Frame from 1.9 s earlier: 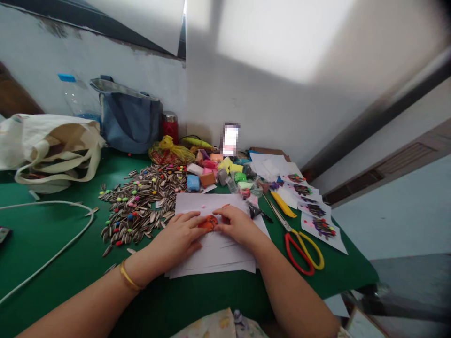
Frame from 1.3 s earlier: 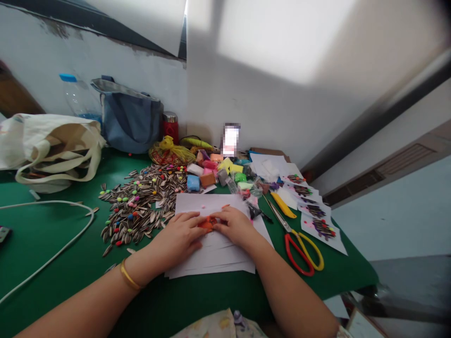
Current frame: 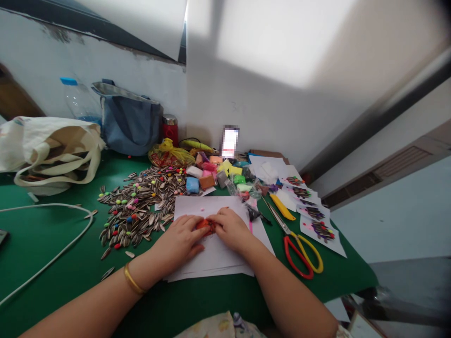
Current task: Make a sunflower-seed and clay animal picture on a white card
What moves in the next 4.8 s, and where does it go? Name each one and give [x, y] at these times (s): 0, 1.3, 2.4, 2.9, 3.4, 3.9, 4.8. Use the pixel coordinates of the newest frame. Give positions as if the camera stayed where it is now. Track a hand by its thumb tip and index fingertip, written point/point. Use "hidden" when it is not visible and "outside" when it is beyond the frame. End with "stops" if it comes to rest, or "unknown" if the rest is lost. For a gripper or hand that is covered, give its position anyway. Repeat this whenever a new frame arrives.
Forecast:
left hand: [201, 245]/[213, 229] [200, 245]/[214, 228] [200, 245]/[213, 228] [199, 244]/[211, 229] [198, 246]/[213, 231] [198, 247]/[211, 232] [200, 246]/[206, 224]
right hand: [215, 224]/[206, 219] [222, 224]/[208, 222] [228, 230]/[213, 230] [217, 224]/[206, 218] [216, 225]/[205, 224] [214, 228]/[202, 224] [221, 227]/[207, 222]

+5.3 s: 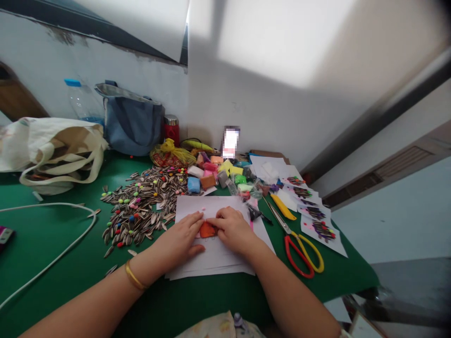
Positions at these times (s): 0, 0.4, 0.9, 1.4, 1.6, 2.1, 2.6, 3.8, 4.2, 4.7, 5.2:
left hand: [201, 244]/[207, 222] [201, 244]/[206, 222] [205, 239]/[207, 217] [204, 241]/[208, 221] [203, 242]/[208, 222] [207, 238]/[210, 217] [206, 236]/[217, 223] [207, 238]/[220, 224] [205, 238]/[213, 217] [202, 240]/[206, 215] [203, 241]/[209, 224]
right hand: [218, 228]/[205, 221] [226, 222]/[212, 211] [223, 223]/[211, 218] [227, 207]/[224, 206] [225, 205]/[226, 205] [229, 209]/[221, 204] [224, 218]/[215, 213] [222, 218]/[215, 209] [218, 219]/[215, 210] [216, 227]/[211, 219] [213, 236]/[207, 235]

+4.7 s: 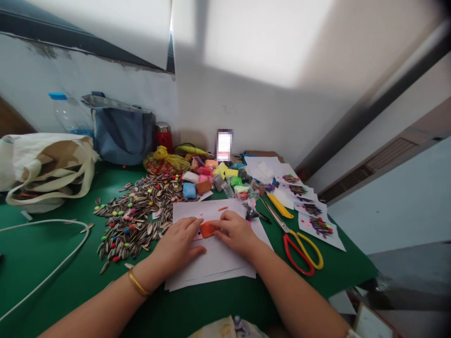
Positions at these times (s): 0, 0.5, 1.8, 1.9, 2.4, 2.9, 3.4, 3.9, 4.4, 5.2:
small orange clay strip: [222, 210] [222, 210] [222, 210] [222, 210] [222, 210] [222, 210] [222, 210] [222, 210] [221, 209] [203, 224]
left hand: [201, 246]/[204, 221] [202, 248]/[208, 230] [201, 248]/[208, 230] [201, 248]/[208, 229] [202, 248]/[207, 230] [202, 249]/[208, 229] [202, 248]/[213, 238] [201, 250]/[210, 237] [200, 249]/[213, 236] [193, 246]/[196, 232]
right hand: [215, 232]/[209, 225] [211, 242]/[206, 241] [212, 242]/[203, 238] [213, 243]/[204, 239] [214, 245]/[206, 243] [217, 229]/[211, 222] [215, 228]/[213, 214] [212, 234]/[207, 225] [229, 212]/[221, 204] [206, 224]/[199, 223]

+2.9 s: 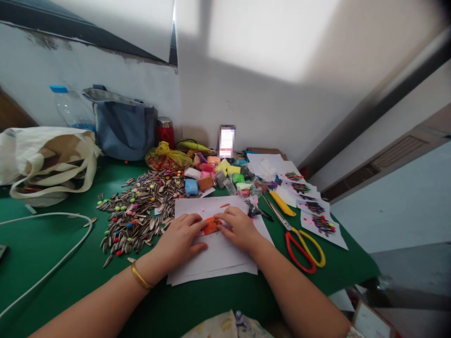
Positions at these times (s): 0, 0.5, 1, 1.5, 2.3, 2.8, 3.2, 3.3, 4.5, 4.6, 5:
small orange clay strip: [225, 206] [225, 206] [225, 206] [224, 206] [206, 220] hidden hidden hidden hidden hidden hidden
left hand: [204, 244]/[210, 225] [204, 243]/[214, 234] [203, 245]/[212, 233] [202, 245]/[215, 232] [195, 242]/[198, 228] [195, 242]/[197, 232] [195, 243]/[198, 233] [195, 243]/[199, 232] [200, 246]/[203, 228] stops
right hand: [219, 225]/[213, 218] [217, 224]/[215, 211] [214, 230]/[209, 221] [230, 208]/[223, 201] [208, 220]/[201, 219] [204, 219]/[201, 220] [204, 219]/[200, 220] [204, 219]/[200, 220] [206, 221]/[201, 223] stops

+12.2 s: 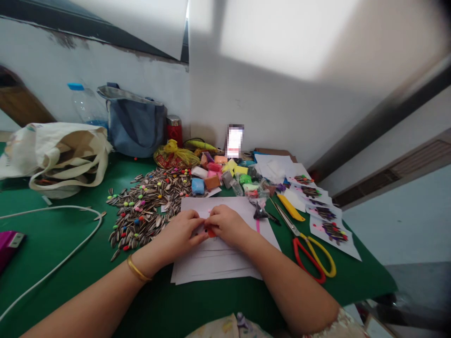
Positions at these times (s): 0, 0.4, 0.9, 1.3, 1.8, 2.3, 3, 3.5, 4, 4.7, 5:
left hand: [207, 234]/[207, 228] [207, 234]/[208, 227] [207, 234]/[208, 227] [207, 234]/[208, 227] [207, 236]/[209, 228] [207, 240]/[211, 229] [211, 243]/[213, 222] [210, 242]/[214, 223] [209, 233]/[209, 227] [205, 231]/[205, 227] [205, 231]/[205, 228]
right hand: [209, 227]/[205, 228] [216, 226]/[207, 229] [216, 227]/[208, 229] [215, 228]/[208, 230] [220, 223]/[208, 222] [221, 223]/[209, 222] [228, 213]/[221, 210] [230, 220]/[216, 216] [226, 224]/[213, 220] [218, 230]/[207, 229] [217, 230]/[207, 228]

